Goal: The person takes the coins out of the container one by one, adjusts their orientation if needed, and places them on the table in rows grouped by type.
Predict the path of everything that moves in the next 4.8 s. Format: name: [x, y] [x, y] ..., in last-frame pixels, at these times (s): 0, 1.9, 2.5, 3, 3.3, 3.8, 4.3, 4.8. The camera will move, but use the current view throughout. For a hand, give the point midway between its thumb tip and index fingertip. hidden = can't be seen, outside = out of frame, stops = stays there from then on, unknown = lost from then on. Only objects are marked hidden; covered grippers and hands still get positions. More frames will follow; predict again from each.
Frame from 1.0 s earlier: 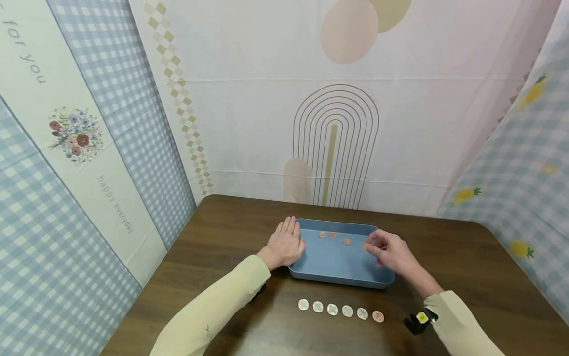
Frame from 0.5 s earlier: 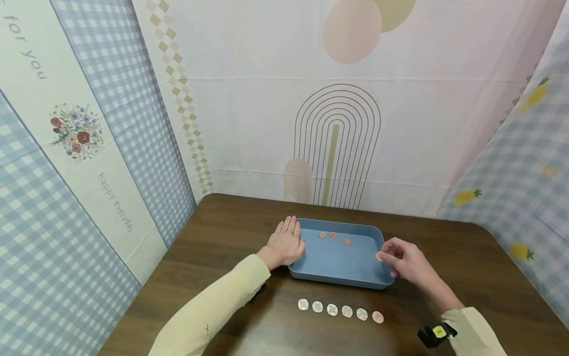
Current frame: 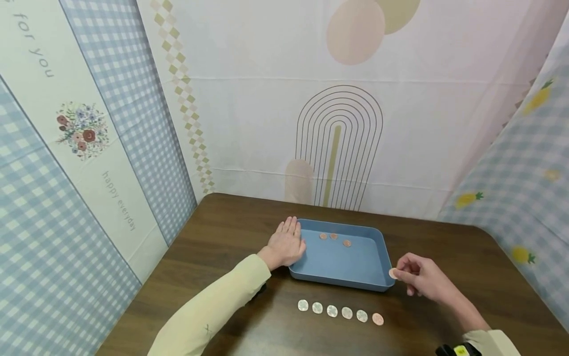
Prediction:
copper coin: [393, 273] [398, 310] stops
right hand: [395, 271] [399, 308] [396, 296] [386, 280] [379, 269] [370, 248] [362, 237] [354, 233]

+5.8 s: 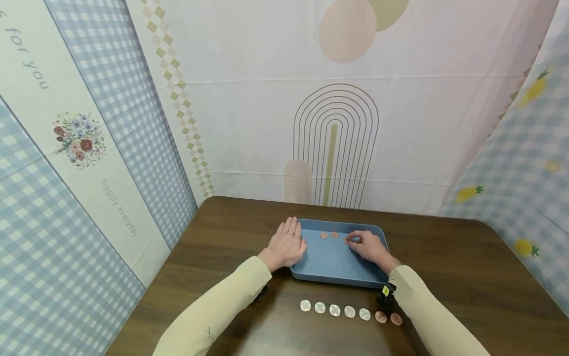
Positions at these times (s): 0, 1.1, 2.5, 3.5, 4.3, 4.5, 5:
copper coin: [349, 241] [349, 241] [364, 224] [396, 233] [414, 254] [418, 262] [420, 284]
right hand: [349, 241] [350, 241] [362, 222] [394, 231] [412, 253] [417, 260] [422, 283]

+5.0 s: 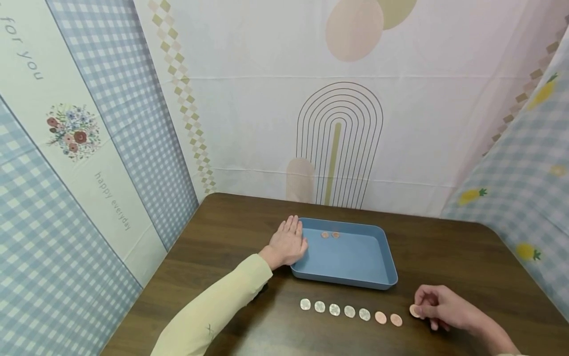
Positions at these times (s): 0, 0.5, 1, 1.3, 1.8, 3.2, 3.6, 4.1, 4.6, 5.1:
copper coin: [415, 311] [413, 322] [406, 340] [404, 347] [410, 331] stops
right hand: [418, 310] [415, 319] [410, 334] [410, 338] [402, 329] [365, 263] [355, 248] [346, 237] [345, 233] [338, 233]

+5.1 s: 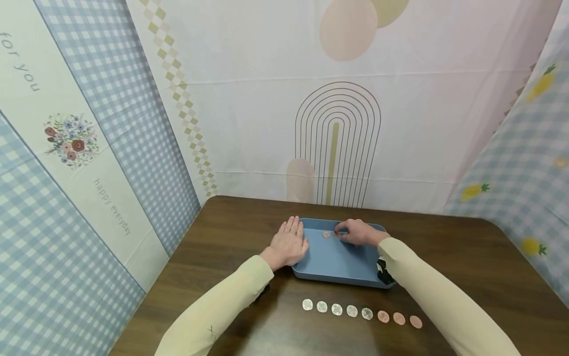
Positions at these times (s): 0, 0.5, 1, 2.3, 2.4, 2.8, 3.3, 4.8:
copper coin: [337, 234] [338, 235] [339, 239] [342, 247] [344, 249] [354, 252] [370, 258] [423, 304]
right hand: [339, 235] [339, 238] [340, 242] [344, 245] [345, 247] [355, 252] [371, 259] [423, 300]

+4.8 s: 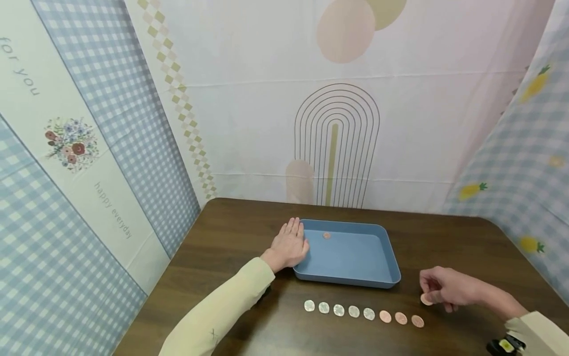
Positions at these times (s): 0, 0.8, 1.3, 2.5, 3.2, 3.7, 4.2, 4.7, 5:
copper coin: [427, 300] [440, 308] [441, 308] [425, 351] stops
copper coin: [327, 235] [327, 235] [327, 235] [327, 235] [327, 235] [327, 235] [327, 235] [324, 249] [324, 252]
right hand: [426, 296] [440, 306] [435, 298] [378, 257] [345, 247] [335, 244] [323, 244] [322, 252] [322, 254]

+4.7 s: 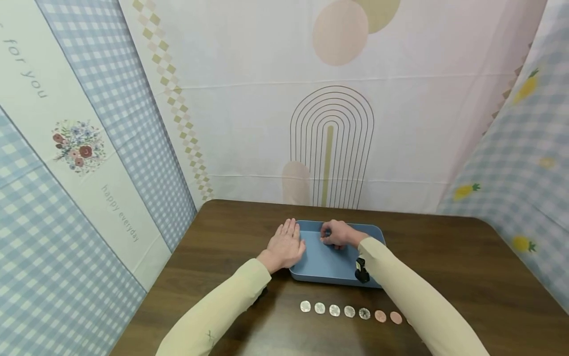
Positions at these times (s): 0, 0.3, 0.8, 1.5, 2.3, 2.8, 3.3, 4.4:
copper coin: [323, 239] [323, 242] [327, 242] [339, 239] [369, 253] [388, 264] [408, 276] hidden
right hand: [324, 240] [325, 242] [328, 239] [342, 237] [371, 251] [389, 262] [410, 275] unknown

